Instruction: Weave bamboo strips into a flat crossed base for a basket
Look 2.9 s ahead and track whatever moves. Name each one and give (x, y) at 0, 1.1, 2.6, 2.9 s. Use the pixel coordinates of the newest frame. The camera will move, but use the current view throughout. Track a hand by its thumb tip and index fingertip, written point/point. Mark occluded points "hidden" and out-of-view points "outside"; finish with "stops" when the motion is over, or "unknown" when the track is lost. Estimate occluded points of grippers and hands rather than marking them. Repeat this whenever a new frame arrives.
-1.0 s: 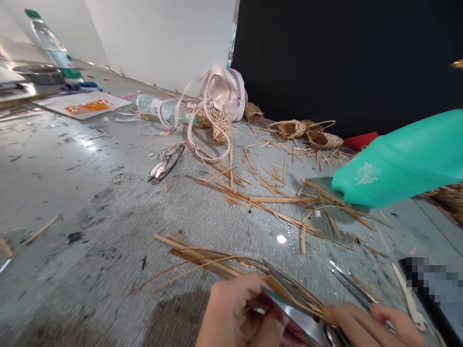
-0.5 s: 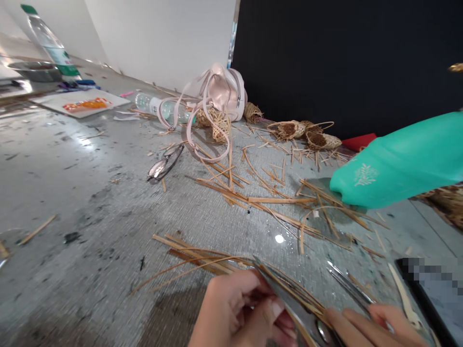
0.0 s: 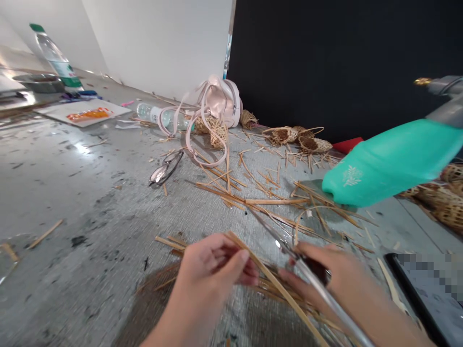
large metal scissors: (293, 255) (277, 209) (324, 219) (328, 228)
long thin bamboo strip: (279, 287) (303, 302) (292, 288) (292, 288)
left hand: (255, 250)/(248, 261) (213, 275)/(224, 238) (248, 243)/(258, 245) (245, 239)/(238, 247)
right hand: (293, 267)/(296, 273) (254, 230)/(252, 220) (334, 231)/(328, 215) (339, 252)/(329, 241)

